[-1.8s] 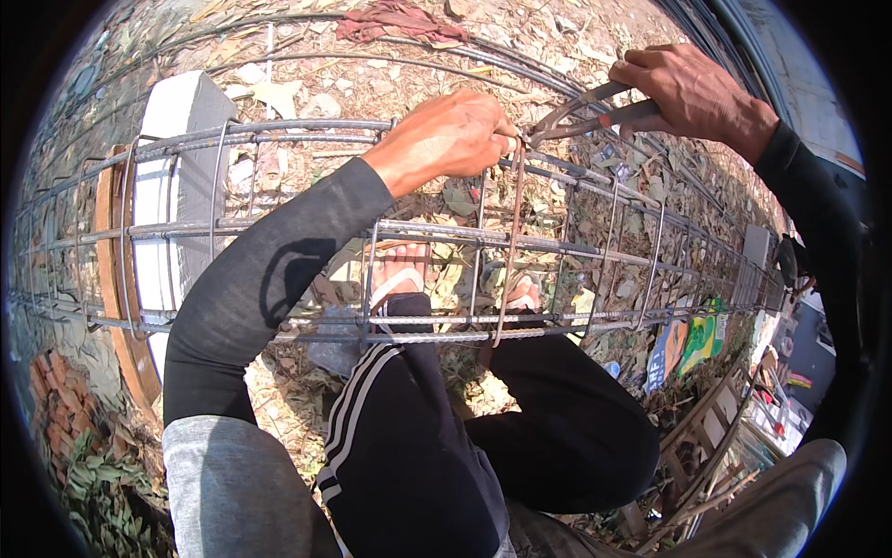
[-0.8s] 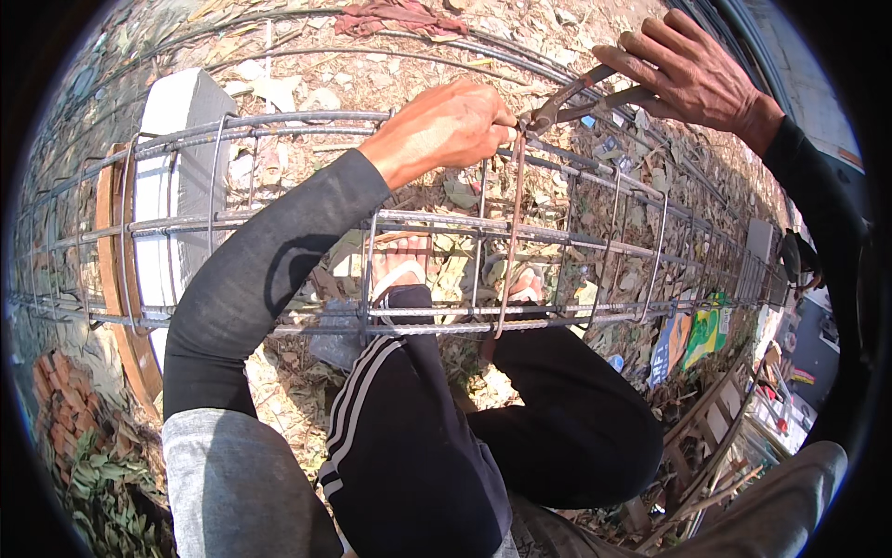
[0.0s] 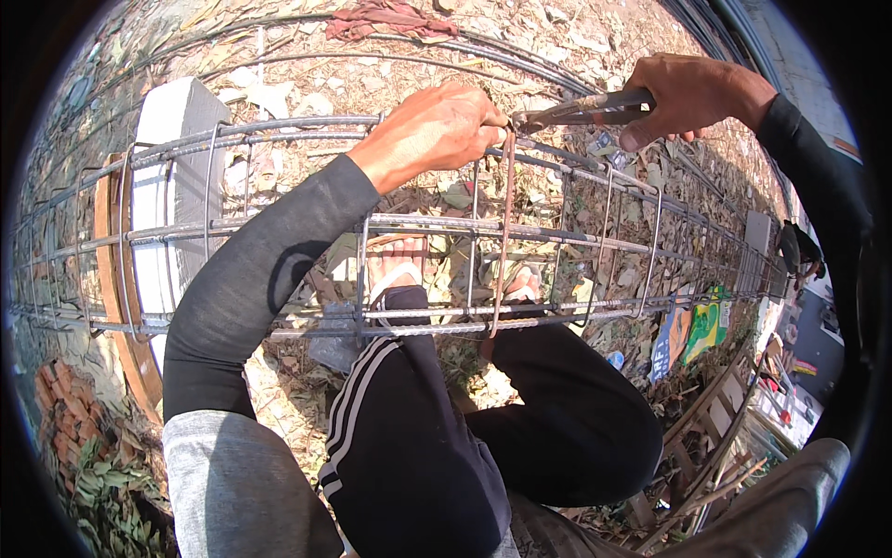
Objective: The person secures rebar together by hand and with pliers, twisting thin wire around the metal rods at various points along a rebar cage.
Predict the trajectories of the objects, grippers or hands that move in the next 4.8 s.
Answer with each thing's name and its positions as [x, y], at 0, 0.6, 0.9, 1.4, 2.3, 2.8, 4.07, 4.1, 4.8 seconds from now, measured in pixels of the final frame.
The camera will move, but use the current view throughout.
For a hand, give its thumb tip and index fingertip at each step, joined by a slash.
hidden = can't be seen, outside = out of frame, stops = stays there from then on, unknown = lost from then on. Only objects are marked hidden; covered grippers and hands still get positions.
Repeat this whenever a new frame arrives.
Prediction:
long metal pliers: [580, 110] [576, 108] [583, 123] [574, 128] [678, 332] [529, 364] hidden hidden hidden
thin tie wire: [506, 126] [503, 126] [501, 128] [493, 121] hidden hidden [747, 475] [753, 467] [786, 294]
left hand: [499, 134]/[492, 117] [495, 141]/[491, 120] [490, 139]/[491, 118] [480, 141]/[484, 110] [477, 106]/[478, 78] [462, 87]/[478, 86] [751, 489]/[738, 469] [744, 489]/[728, 474] unknown
right hand: [627, 127]/[667, 127] [642, 113]/[616, 66] [632, 135]/[635, 119] [638, 138]/[627, 124] [662, 382]/[670, 339] [516, 381]/[538, 375] [762, 473]/[771, 463] [760, 461]/[772, 451] [797, 348]/[791, 334]

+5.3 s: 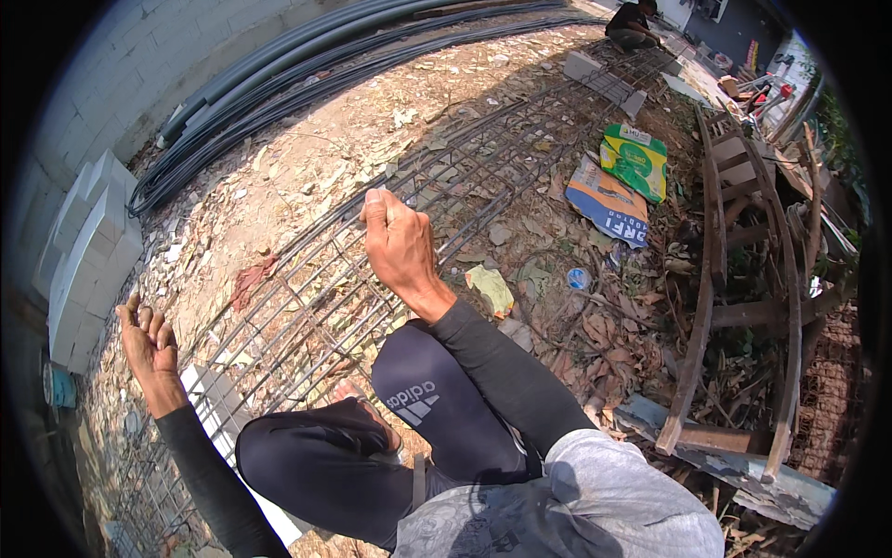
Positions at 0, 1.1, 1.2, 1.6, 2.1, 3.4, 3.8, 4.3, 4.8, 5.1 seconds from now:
thin tie wire: [251, 244] [313, 181] [322, 181] [310, 217] [276, 215] [228, 231] [183, 279] [264, 224] [329, 302] [320, 297]
left hand: [119, 301]/[135, 298] [316, 240]/[320, 234] [332, 245]/[336, 234] [349, 273]/[363, 283] [272, 224]/[270, 208] unknown
right hand: [374, 194]/[372, 219] [323, 178]/[322, 174] [327, 175]/[324, 174] [299, 192]/[293, 188] [283, 218]/[282, 212] [328, 219]/[306, 213] [385, 251]/[397, 273] [263, 234]/[263, 233] [355, 289]/[351, 284] [346, 280]/[340, 277]

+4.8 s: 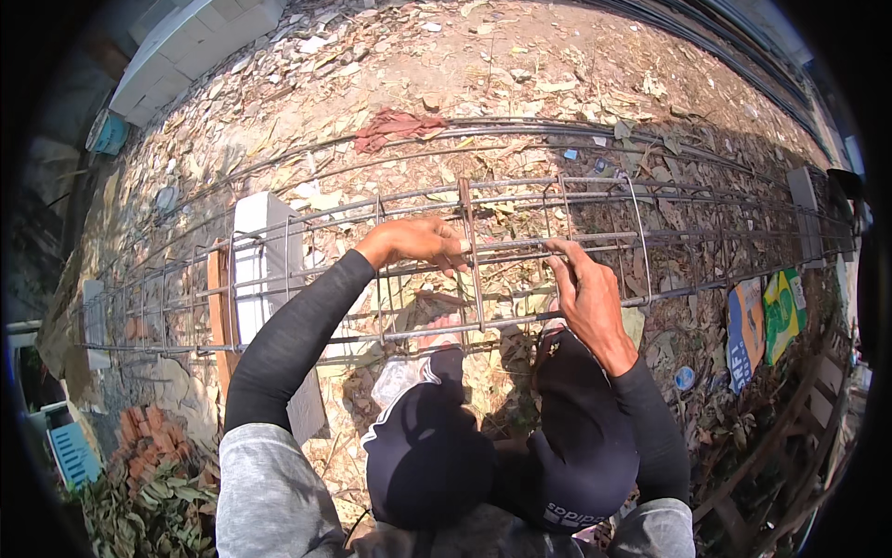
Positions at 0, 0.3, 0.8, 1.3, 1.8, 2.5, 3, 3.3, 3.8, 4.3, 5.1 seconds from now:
thin tie wire: [509, 247] [507, 238] [483, 235] [482, 237] [486, 240] [476, 235] [488, 232] [480, 238] [485, 260] [461, 259] hidden
left hand: [466, 243]/[454, 242] [475, 240]/[466, 261] [480, 242]/[470, 256] [481, 249]/[477, 258] [490, 242]/[483, 256] [481, 223]/[473, 262] [492, 226]/[468, 261] [492, 224]/[469, 257] [487, 249]/[482, 258] [473, 244]/[471, 252] [444, 226]/[455, 230]
right hand: [558, 268]/[554, 254] [558, 253]/[551, 239] [514, 215]/[511, 209] [501, 230]/[509, 224] [500, 263]/[495, 232] [474, 231]/[496, 250] [502, 231]/[499, 230] [486, 244]/[495, 247] [499, 312]/[497, 285] [432, 308]/[442, 321] [432, 249]/[435, 242]

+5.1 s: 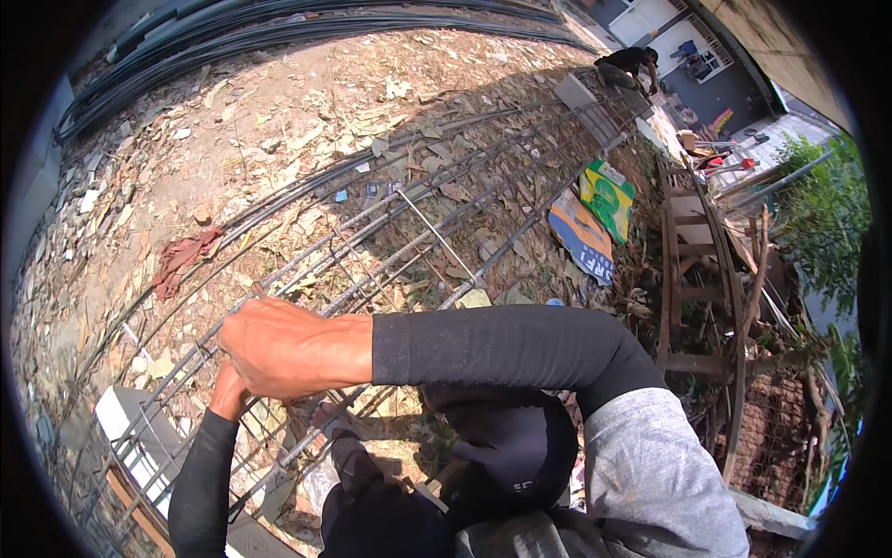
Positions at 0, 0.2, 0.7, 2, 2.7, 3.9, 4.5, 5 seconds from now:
thin tie wire: hidden hidden hidden hidden [246, 324] [297, 316] [304, 327] [298, 326]
left hand: [262, 337]/[274, 334] [284, 347]/[281, 333] [273, 366]/[267, 360] [289, 353]/[286, 345] [299, 345]/[301, 333] [297, 337]/[295, 324] [297, 342]/[296, 325] [276, 339]/[268, 328]
right hand: [262, 369]/[261, 361] [260, 332]/[259, 321] [248, 321]/[245, 314] [258, 417]/[235, 414] [226, 317]/[234, 302] [313, 306]/[302, 306] [309, 330]/[322, 313] [351, 332]/[345, 324]

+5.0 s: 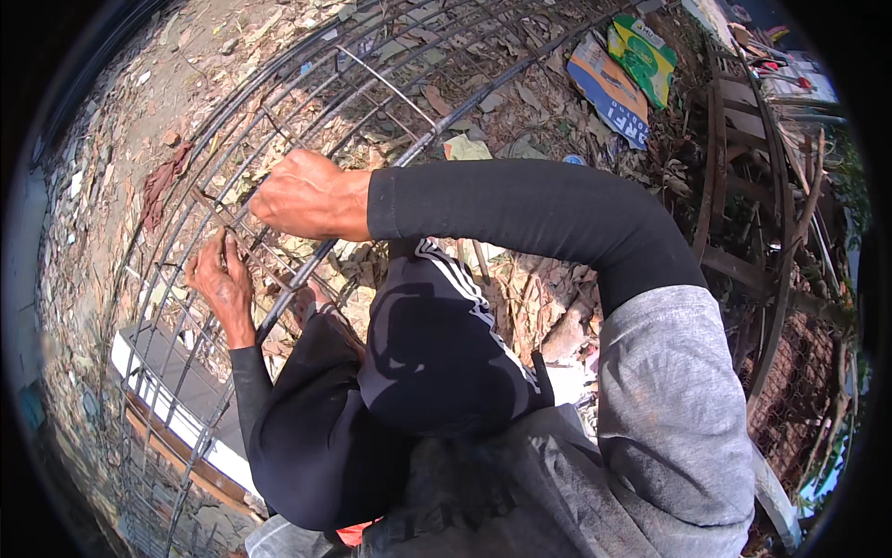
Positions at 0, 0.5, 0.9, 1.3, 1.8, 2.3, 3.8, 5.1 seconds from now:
long metal pliers: hidden [471, 238] [473, 239] [519, 191] [237, 179] [239, 185] [259, 171] [252, 175]
thin tie wire: [240, 220] [224, 235] [225, 235] [238, 214] [249, 203] [240, 213] stops
left hand: [228, 239]/[222, 229] [224, 241]/[217, 233] [245, 227]/[239, 217] [244, 225]/[239, 214] [251, 227]/[251, 211] [241, 231]/[246, 228] [236, 227]/[236, 218] [237, 233]/[241, 226]
right hand: [284, 214]/[278, 207] [465, 247]/[482, 235] [487, 252]/[487, 255] [548, 221]/[531, 181] [264, 123]/[217, 154] [251, 123]/[217, 154] [258, 174]/[306, 146] [278, 138]/[227, 140]

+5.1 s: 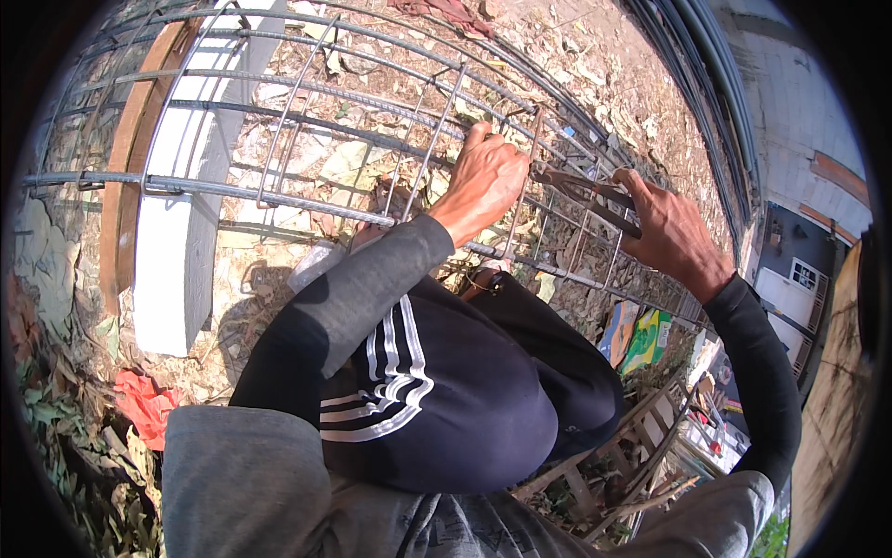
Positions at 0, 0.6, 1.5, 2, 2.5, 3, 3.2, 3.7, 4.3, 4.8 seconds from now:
long metal pliers: [590, 197] [592, 220] [588, 205] [584, 186] [575, 212] [618, 292] [645, 340] [534, 304] hidden hidden
thin tie wire: [532, 169] [533, 174] [528, 167] [522, 164] [629, 152] [754, 156] [737, 79] [740, 149] [760, 324] [685, 266]
left hand: [509, 167]/[516, 171] [509, 168]/[519, 171] [502, 169]/[515, 169] [507, 162]/[515, 161] [624, 223]/[635, 184] [755, 157]/[743, 149] [740, 76]/[727, 72] [754, 153]/[728, 131] [708, 311]/[681, 289] [683, 273]/[654, 249]
right hand: [632, 231]/[622, 180] [607, 241]/[613, 261] [608, 241]/[614, 250] [634, 203]/[634, 180] [592, 244]/[604, 240] [616, 329]/[609, 288] [641, 352]/[637, 319] [531, 298]/[522, 300] [728, 347]/[745, 314] [694, 295]/[692, 272]

